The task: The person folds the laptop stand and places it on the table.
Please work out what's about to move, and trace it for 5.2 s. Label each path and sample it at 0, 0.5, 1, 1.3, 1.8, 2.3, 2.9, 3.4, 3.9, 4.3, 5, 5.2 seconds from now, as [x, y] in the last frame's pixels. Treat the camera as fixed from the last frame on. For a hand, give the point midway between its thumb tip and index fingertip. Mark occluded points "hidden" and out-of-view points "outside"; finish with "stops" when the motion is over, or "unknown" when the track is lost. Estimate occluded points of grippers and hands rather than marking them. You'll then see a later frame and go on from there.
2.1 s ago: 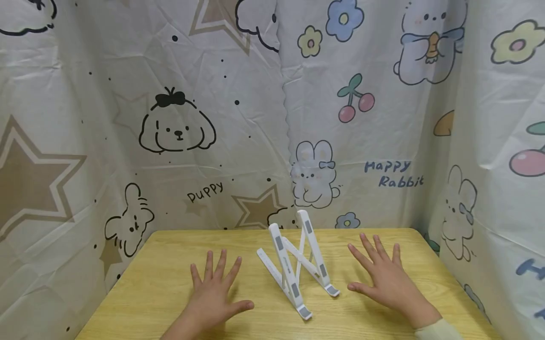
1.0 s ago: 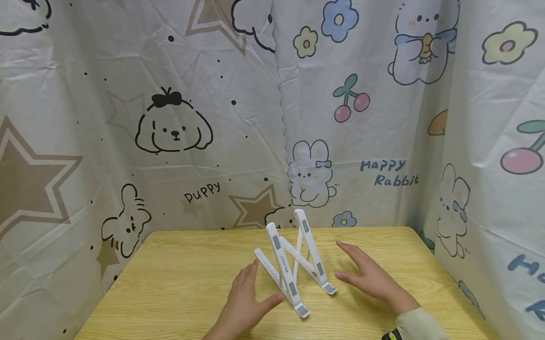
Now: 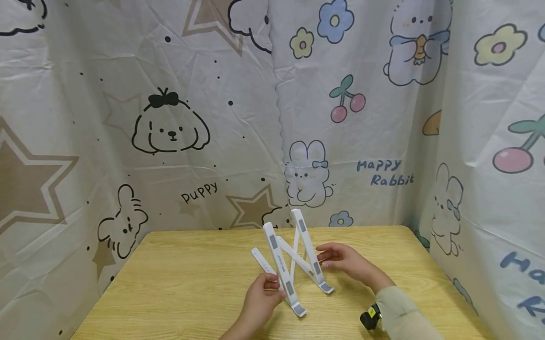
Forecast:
left hand: [282, 283] [283, 280] [285, 279] [285, 278] [283, 275] [281, 272] [276, 268] [275, 268] [275, 269] [277, 268] stops
right hand: [318, 254] [314, 254] [312, 255] [312, 256] [314, 260] [317, 264] [312, 268] [313, 267] [313, 267] [311, 267] [304, 266] [302, 266]

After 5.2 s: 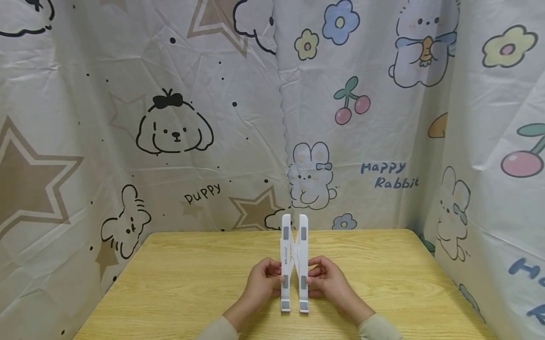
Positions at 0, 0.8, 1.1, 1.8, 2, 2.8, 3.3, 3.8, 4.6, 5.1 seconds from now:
white folding laptop stand: [295, 262] [292, 262] [292, 262] [292, 262] [292, 262] [295, 262] [299, 263] [304, 264] [308, 267] [312, 271]
left hand: [283, 269] [285, 269] [285, 269] [281, 281] [280, 286] [288, 293] [289, 292] [287, 290] [293, 294] [287, 290]
right hand: [305, 269] [298, 268] [298, 268] [307, 245] [306, 225] [299, 218] [303, 217] [310, 221] [317, 224] [324, 234]

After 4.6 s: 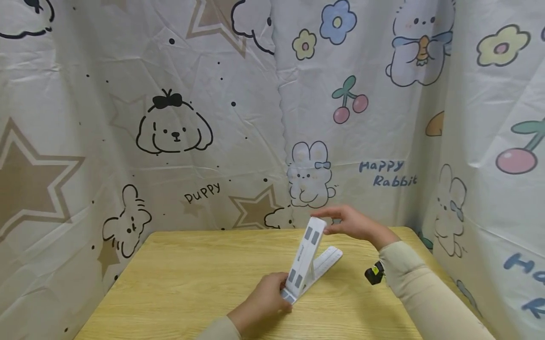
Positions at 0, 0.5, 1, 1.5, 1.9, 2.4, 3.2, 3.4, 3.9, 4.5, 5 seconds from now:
left hand: [292, 292] [287, 287] [282, 284] [277, 280] [291, 269] [310, 241] [317, 235] stops
right hand: [316, 222] [323, 232] [320, 234] [315, 232] [323, 236] [334, 257] [339, 273] [340, 276] [346, 281] [347, 287] [345, 283]

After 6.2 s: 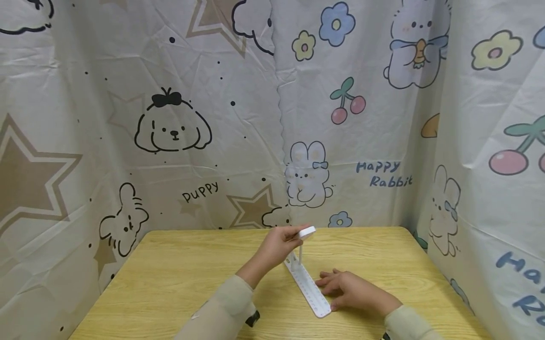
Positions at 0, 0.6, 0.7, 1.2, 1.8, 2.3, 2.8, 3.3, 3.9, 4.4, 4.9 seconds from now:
white folding laptop stand: [301, 269] [294, 270] [293, 269] [287, 269] [286, 270] [286, 269] [286, 269] [286, 269] [287, 273] stops
left hand: [305, 232] [296, 233] [295, 233] [288, 233] [286, 235] [276, 240] [279, 259] [280, 264] [280, 268] [280, 265] [280, 261]
right hand: [321, 296] [306, 300] [304, 301] [293, 304] [297, 275] [295, 254] [291, 259] [291, 262] [292, 266] [291, 265] [290, 261]

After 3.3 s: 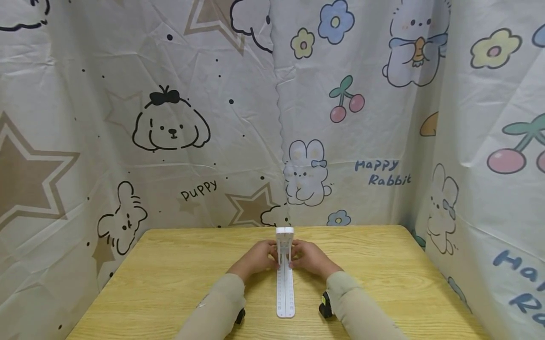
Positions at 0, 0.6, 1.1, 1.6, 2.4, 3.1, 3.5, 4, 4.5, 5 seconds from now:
white folding laptop stand: [284, 267] [286, 272] [286, 272] [286, 273] [286, 274] [287, 277] [288, 280] stops
left hand: [278, 262] [279, 267] [279, 264] [278, 260] [281, 250] [281, 252] [280, 258] [281, 261] stops
right hand: [290, 260] [291, 265] [290, 263] [288, 259] [287, 249] [288, 251] [287, 255] [287, 260] stops

